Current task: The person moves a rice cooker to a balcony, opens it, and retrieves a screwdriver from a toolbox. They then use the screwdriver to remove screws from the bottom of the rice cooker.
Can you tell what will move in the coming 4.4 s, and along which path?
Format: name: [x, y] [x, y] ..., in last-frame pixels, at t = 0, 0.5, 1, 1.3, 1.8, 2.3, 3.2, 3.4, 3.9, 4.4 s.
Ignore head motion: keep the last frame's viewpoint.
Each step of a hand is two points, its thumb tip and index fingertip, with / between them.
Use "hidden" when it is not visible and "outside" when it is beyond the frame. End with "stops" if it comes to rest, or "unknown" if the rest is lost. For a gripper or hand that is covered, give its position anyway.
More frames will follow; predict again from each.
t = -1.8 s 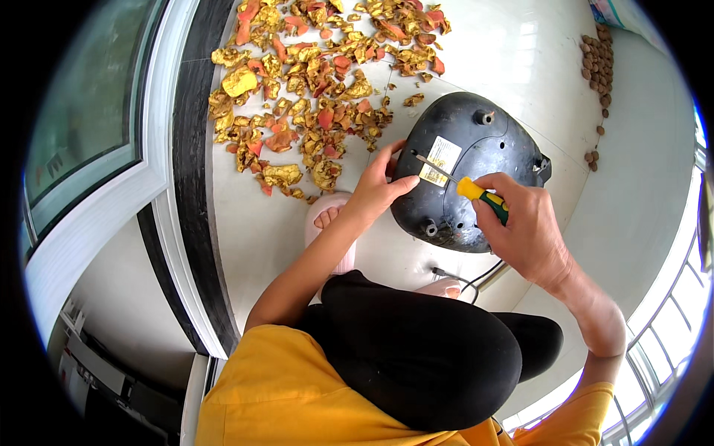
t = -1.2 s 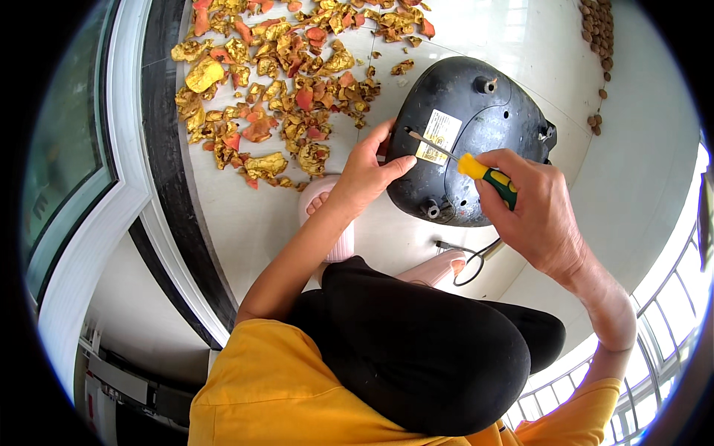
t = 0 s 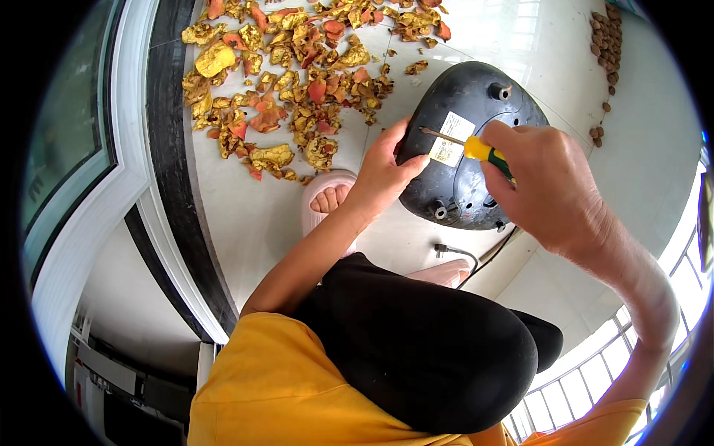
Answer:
screwdriver with yellow and green handle: [475, 148] [476, 142] [468, 143] [455, 138] [471, 154] [476, 145] [472, 140] [469, 134] [466, 139] [470, 146]
right hand: [497, 161]/[505, 150] [504, 162]/[502, 146] [523, 179]/[506, 154] [504, 170]/[462, 132] [496, 183]/[495, 164] [507, 159]/[494, 143] [502, 149]/[491, 130] [495, 142]/[481, 123] [504, 163]/[494, 146] [502, 166]/[468, 139]

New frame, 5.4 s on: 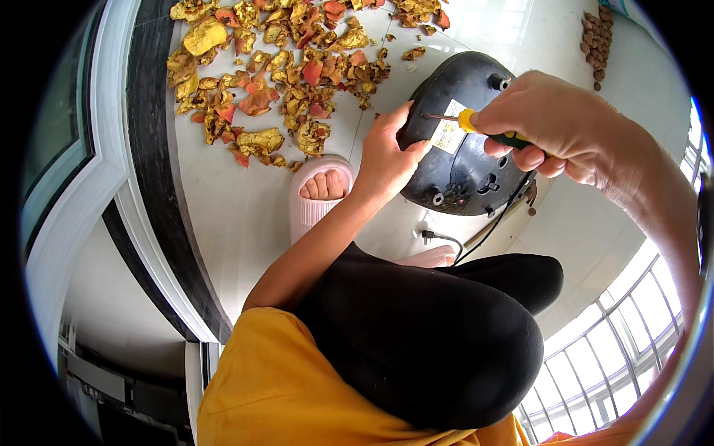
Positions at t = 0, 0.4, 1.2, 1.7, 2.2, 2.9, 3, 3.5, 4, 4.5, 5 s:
screwdriver with yellow and green handle: [467, 120] [480, 133] [478, 133] [483, 138] [486, 144] [484, 137] [483, 138] [482, 123] [488, 140] [481, 134] [476, 135]
left hand: [428, 145]/[420, 108] [429, 150]/[421, 111] [429, 145]/[421, 109] [427, 147]/[422, 109] [423, 143]/[411, 104] [424, 138]/[414, 117] stops
right hand: [477, 126]/[489, 147] [509, 145]/[507, 141] [511, 165]/[506, 140] [505, 157]/[502, 149] [503, 163]/[492, 143] [505, 149]/[498, 138] [504, 154]/[497, 138] [515, 143]/[503, 120] [515, 166]/[509, 148] [510, 145]/[514, 140] [500, 155]/[505, 156]

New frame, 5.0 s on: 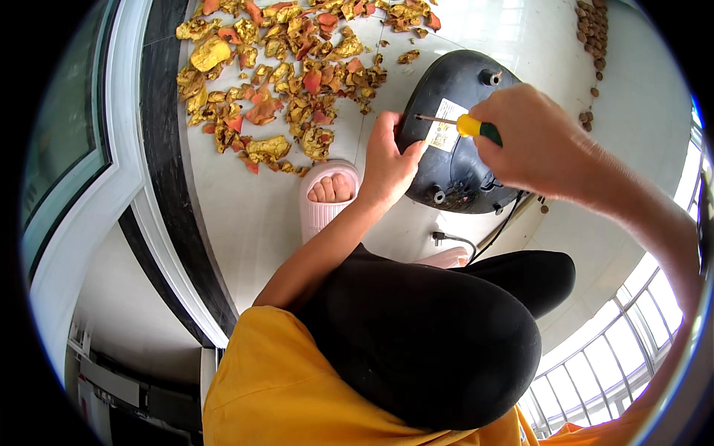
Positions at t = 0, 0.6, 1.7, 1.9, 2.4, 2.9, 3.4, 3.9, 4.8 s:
screwdriver with yellow and green handle: [467, 125] [461, 125] [473, 142] [471, 142] [474, 132] [473, 136] [470, 137] [472, 140] [463, 135]
right hand: [493, 143]/[499, 143] [490, 147]/[487, 129] [497, 166]/[490, 139] [495, 168]/[490, 140] [497, 146]/[494, 135] [497, 158]/[491, 145] [502, 164]/[501, 146] [492, 154]/[485, 168] [479, 137]/[479, 163]

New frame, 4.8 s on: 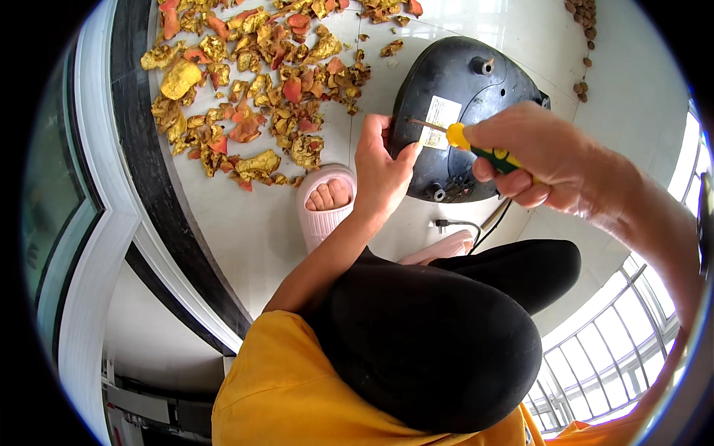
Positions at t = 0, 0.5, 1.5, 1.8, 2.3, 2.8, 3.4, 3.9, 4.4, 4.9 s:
screwdriver with yellow and green handle: [457, 135] [455, 136] [461, 142] [461, 147] [455, 139] [455, 137] [457, 137] [541, 160] [511, 228] [490, 250]
left hand: [418, 144]/[400, 126] [416, 145]/[400, 128] [416, 147]/[399, 130] [417, 145]/[399, 127] [417, 146]/[397, 131] [414, 146]/[398, 133] [414, 151]/[398, 134] [387, 138]/[366, 109] [384, 107]/[383, 119] [478, 240]/[457, 242]
right hand: [475, 138]/[477, 162] [470, 147]/[479, 171] [486, 158]/[480, 149] [481, 157]/[485, 176] [476, 143]/[479, 161] [473, 145]/[493, 167] [481, 148]/[491, 144] [551, 179]/[541, 156] [521, 237]/[502, 227] [497, 259]/[482, 248]

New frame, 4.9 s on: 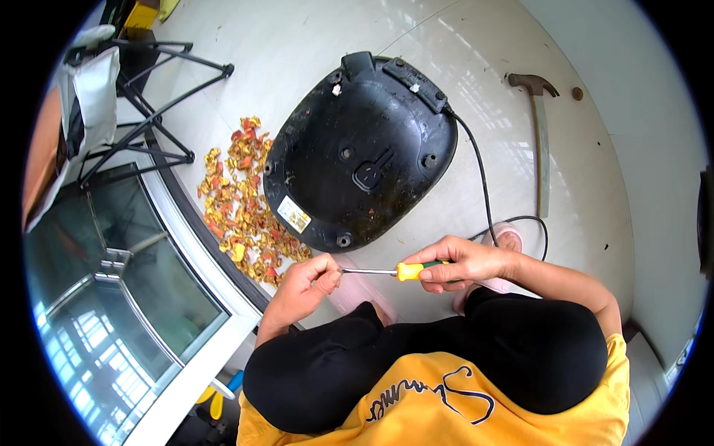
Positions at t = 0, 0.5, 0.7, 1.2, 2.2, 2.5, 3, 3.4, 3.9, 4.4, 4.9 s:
screwdriver with yellow and green handle: [407, 272] [419, 277] [417, 275] [432, 248] [434, 231] [429, 230] [410, 226] [417, 251] [417, 246] [393, 221] [390, 219]
left hand: [340, 275]/[335, 282] [356, 268]/[341, 279] [350, 266]/[335, 277] [267, 240]/[278, 260] [284, 231]/[282, 222] [289, 231]/[290, 221] [302, 234]/[308, 226] stops
right hand: [423, 278]/[400, 274] [434, 282]/[408, 276] [433, 281]/[407, 275] [447, 254]/[424, 247] [445, 242]/[429, 229] [443, 241]/[433, 224] [424, 239]/[425, 223] [430, 261]/[431, 246] [429, 256]/[430, 239] [407, 232]/[412, 217] [403, 228]/[409, 215]

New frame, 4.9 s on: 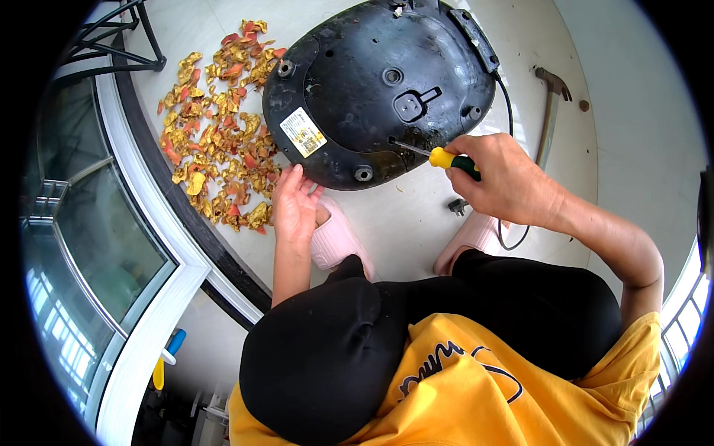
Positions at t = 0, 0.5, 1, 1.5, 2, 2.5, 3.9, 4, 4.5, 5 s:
screwdriver with yellow and green handle: [441, 158] [429, 149] [412, 143] [504, 133] [605, 135] [678, 149] [521, 250] [501, 269] hidden hidden
left hand: [297, 168]/[300, 159] [298, 166]/[300, 157] [302, 164]/[306, 157] [307, 165]/[312, 162] [294, 164]/[300, 158] [204, 189]/[209, 172] [307, 144]/[343, 132] [328, 237]/[352, 196] unknown
right hand: [462, 170]/[458, 159] [450, 162]/[460, 162] [427, 160]/[441, 154] [438, 181]/[434, 179] [426, 174]/[412, 147] [677, 187]/[677, 158] [547, 254]/[515, 289] [526, 271]/[492, 300] unknown

